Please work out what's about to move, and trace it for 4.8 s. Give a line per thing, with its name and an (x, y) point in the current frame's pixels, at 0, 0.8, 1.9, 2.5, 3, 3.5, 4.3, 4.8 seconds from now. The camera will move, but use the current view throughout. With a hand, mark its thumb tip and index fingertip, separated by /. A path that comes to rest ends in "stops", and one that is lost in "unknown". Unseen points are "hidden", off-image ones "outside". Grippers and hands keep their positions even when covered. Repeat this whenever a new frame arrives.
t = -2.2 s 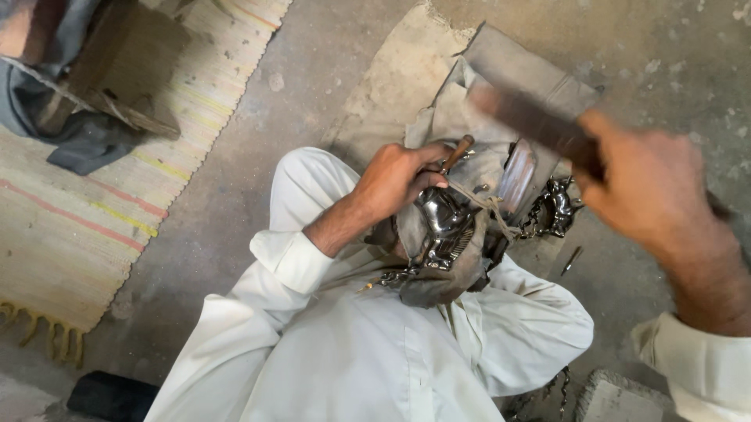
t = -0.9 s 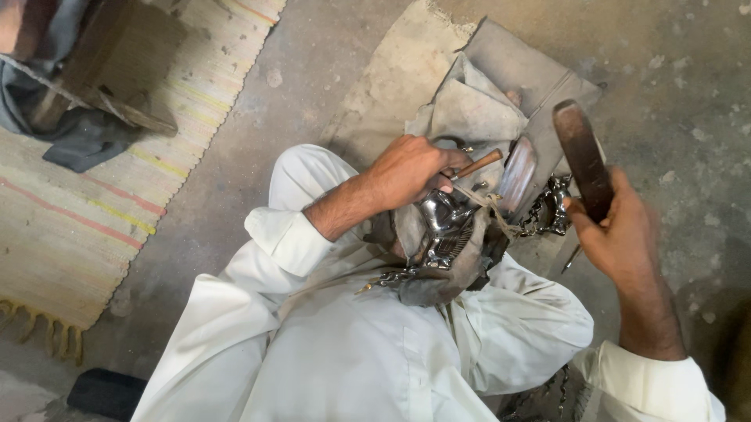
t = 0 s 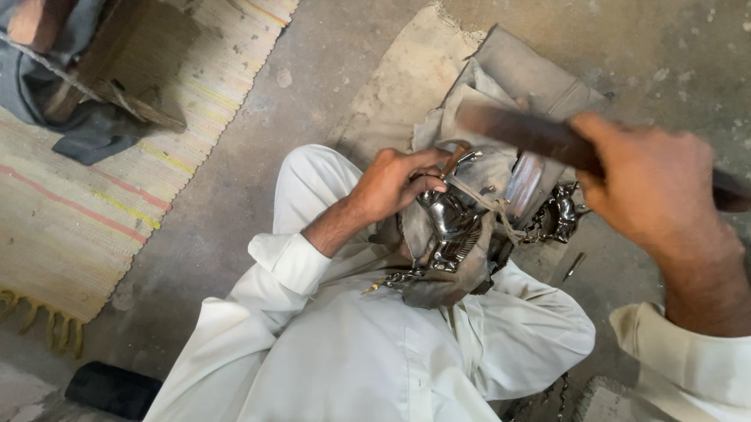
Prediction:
dark wooden striking stick: (610, 156) (603, 156) (584, 103) (556, 99) (584, 127) (560, 136) (614, 199) (618, 229)
small wooden-handled chisel: (451, 163) (434, 155) (410, 159) (398, 167) hidden hidden (464, 174) (476, 191)
left hand: (443, 187)/(450, 159) (432, 180)/(440, 150) (423, 177)/(413, 163) (421, 179)/(408, 168) (428, 192)/(419, 177) (430, 190)/(419, 173) (455, 193)/(462, 171) (453, 199)/(479, 182)
right hand: (581, 167)/(579, 128) (584, 165)/(591, 128) (517, 107)/(497, 87) (497, 108)/(481, 92) (530, 126)/(513, 109) (549, 144)/(534, 101) (592, 211)/(597, 177) (573, 234)/(599, 220)

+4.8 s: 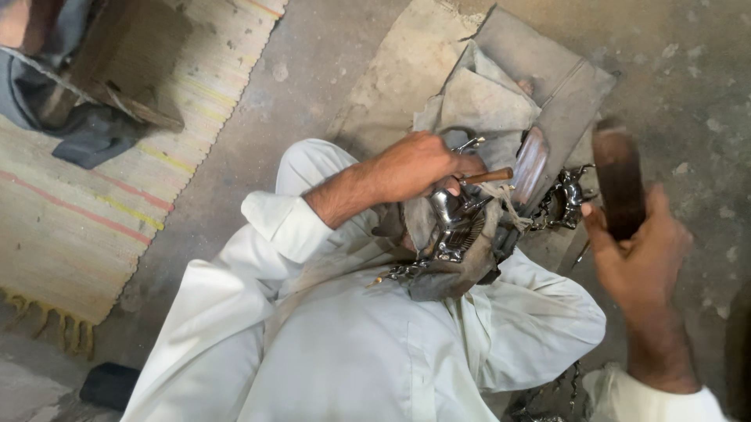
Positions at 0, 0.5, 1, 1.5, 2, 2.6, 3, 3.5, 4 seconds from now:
dark wooden striking stick: (627, 213) (576, 249) (555, 245) (567, 197) (606, 186) (621, 201) (616, 183) (657, 219) (601, 261)
small wooden-handled chisel: (479, 179) (476, 195) (425, 139) (436, 167) (477, 182) (450, 167) (451, 180) (477, 190) (477, 206)
left hand: (456, 188)/(482, 170) (455, 198)/(476, 187) (436, 172)/(438, 146) (450, 191)/(432, 174) (461, 197)/(474, 169) (455, 192)/(452, 165) (453, 197)/(447, 180) (457, 202)/(468, 187) (455, 207)/(481, 199)
right hand: (580, 220)/(607, 205) (554, 246)/(581, 240) (535, 252)/(538, 228) (541, 205)/(562, 175) (592, 202)/(593, 160) (605, 218)/(595, 174) (601, 198)/(586, 150) (608, 223)/(615, 186) (594, 265)/(609, 239)

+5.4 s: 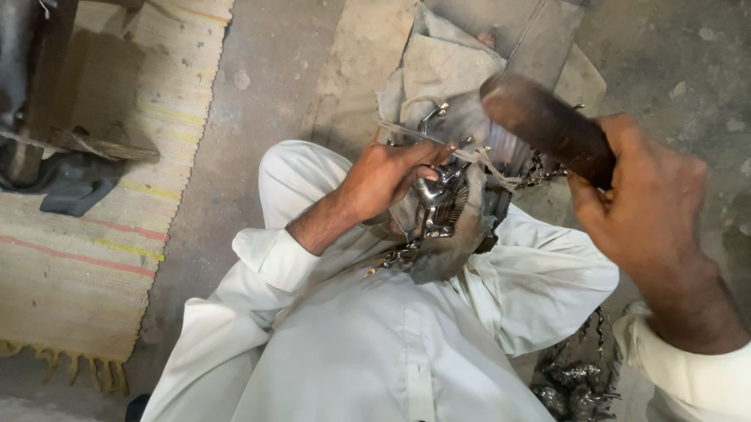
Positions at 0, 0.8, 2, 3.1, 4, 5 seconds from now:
dark wooden striking stick: (589, 152) (576, 118) (600, 103) (597, 203) (593, 209) (610, 98)
small wooden-handled chisel: (441, 157) (397, 155) (430, 144) (480, 167) (481, 159) (447, 139)
left hand: (419, 177)/(444, 152) (421, 169)/(407, 160) (439, 165)/(425, 147) (458, 181)/(480, 159) (461, 175)/(476, 151) (444, 163)/(437, 142)
right hand: (570, 178)/(576, 135) (514, 131)/(501, 89) (574, 127)/(552, 86) (589, 215)/(607, 188) (560, 217)/(587, 208) (582, 128)/(590, 81)

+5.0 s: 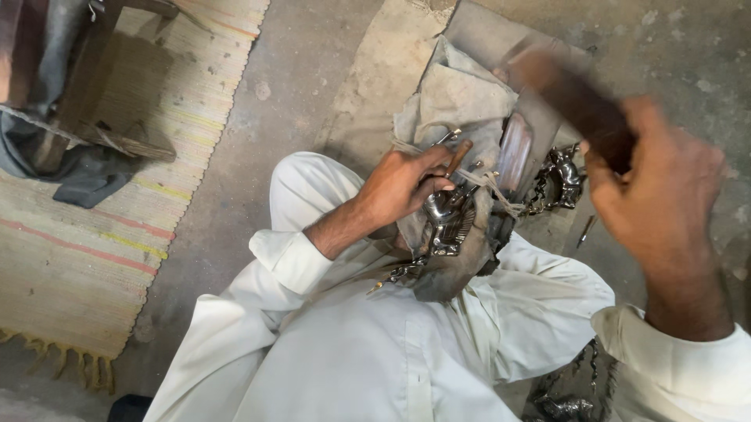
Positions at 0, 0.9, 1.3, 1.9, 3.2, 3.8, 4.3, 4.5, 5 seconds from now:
dark wooden striking stick: (613, 135) (599, 153) (577, 209) (598, 198) (588, 153) (624, 170) (623, 201) (614, 208) (593, 236)
small wooden-handled chisel: (455, 162) (419, 150) (469, 179) (462, 171) (436, 164) (460, 169) (471, 175) (477, 177) (486, 189)
left hand: (451, 185)/(445, 163) (436, 170)/(426, 156) (453, 198)/(463, 172) (453, 192)/(451, 169) (446, 187)/(432, 164) (457, 195)/(452, 169) (465, 196)/(466, 169) (463, 197)/(471, 172) (465, 206)/(487, 182)
right hand: (585, 161)/(595, 118) (568, 177)/(562, 137) (551, 216)/(572, 197) (585, 211)/(590, 177) (574, 175)/(571, 134) (597, 176)/(593, 138) (608, 214)/(613, 175) (601, 221)/(609, 185) (581, 243)/(599, 225)

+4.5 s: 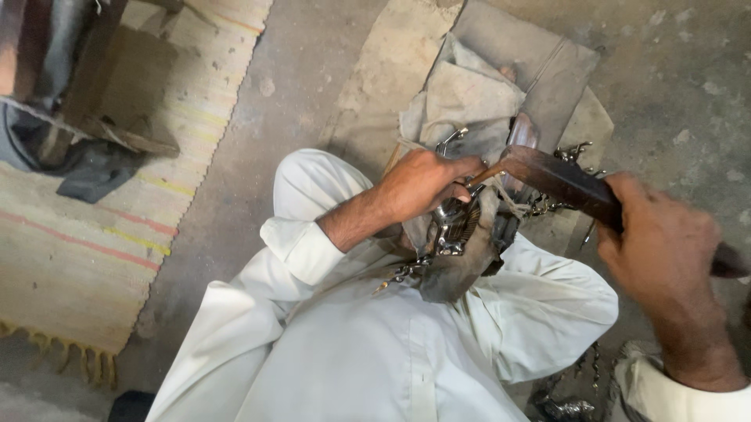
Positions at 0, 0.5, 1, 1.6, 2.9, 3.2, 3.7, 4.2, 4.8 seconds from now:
dark wooden striking stick: (620, 210) (598, 237) (598, 259) (530, 274) (510, 220) (529, 242) (537, 166) (582, 119) (556, 114)
small wooden-handled chisel: (482, 177) (491, 189) (491, 206) (412, 133) (418, 87) (400, 125) (404, 145) hidden hidden
shiny metal horse figurine: (451, 213) (451, 213) (451, 213) (451, 213) (455, 180) stops
left hand: (467, 197)/(476, 172) (469, 206)/(492, 182) (465, 215)/(490, 198) (424, 166)/(422, 139) (439, 113)/(432, 84) (415, 147)/(409, 124) (420, 152)/(410, 139) (422, 152)/(405, 160) (429, 154)/(414, 148)
right hand: (607, 222)/(615, 186) (586, 244)/(604, 227) (574, 262)/(591, 251) (518, 264)/(517, 257) (467, 246)/(495, 238) (507, 247)/(511, 229) (528, 182)/(541, 145) (520, 125)/(489, 94) (521, 110)/(497, 87)

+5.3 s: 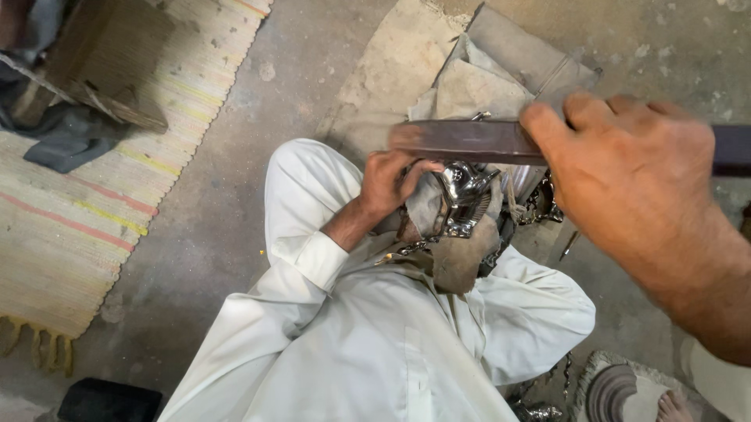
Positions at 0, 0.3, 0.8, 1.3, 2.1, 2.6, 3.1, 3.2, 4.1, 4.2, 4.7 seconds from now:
dark wooden striking stick: (593, 145) (605, 177) (621, 196) (541, 131) (516, 117) (555, 131) (569, 134) (563, 133) (611, 149) (597, 162) (603, 183)
small wooden-handled chisel: hidden hidden (417, 143) (410, 151) (399, 164) hidden hidden hidden (419, 155) hidden hidden
left hand: (431, 163)/(435, 162) (421, 170)/(437, 162) (427, 155)/(425, 145) (423, 156)/(411, 152) (430, 161)/(408, 162) (431, 164)/(425, 154) (428, 164)/(419, 149) (433, 166)/(423, 149) (430, 167)/(419, 152) (428, 170)/(424, 157) (422, 179)/(439, 165)
right hand: (567, 143)/(546, 128) (582, 173)/(576, 155) (596, 202)/(610, 173) (524, 139)/(501, 103) (443, 130)/(433, 109) (496, 125)/(482, 113) (497, 126)/(509, 114) (526, 124)/(509, 108) (598, 156)/(600, 129) (593, 164)/(586, 139) (595, 183)/(587, 172)

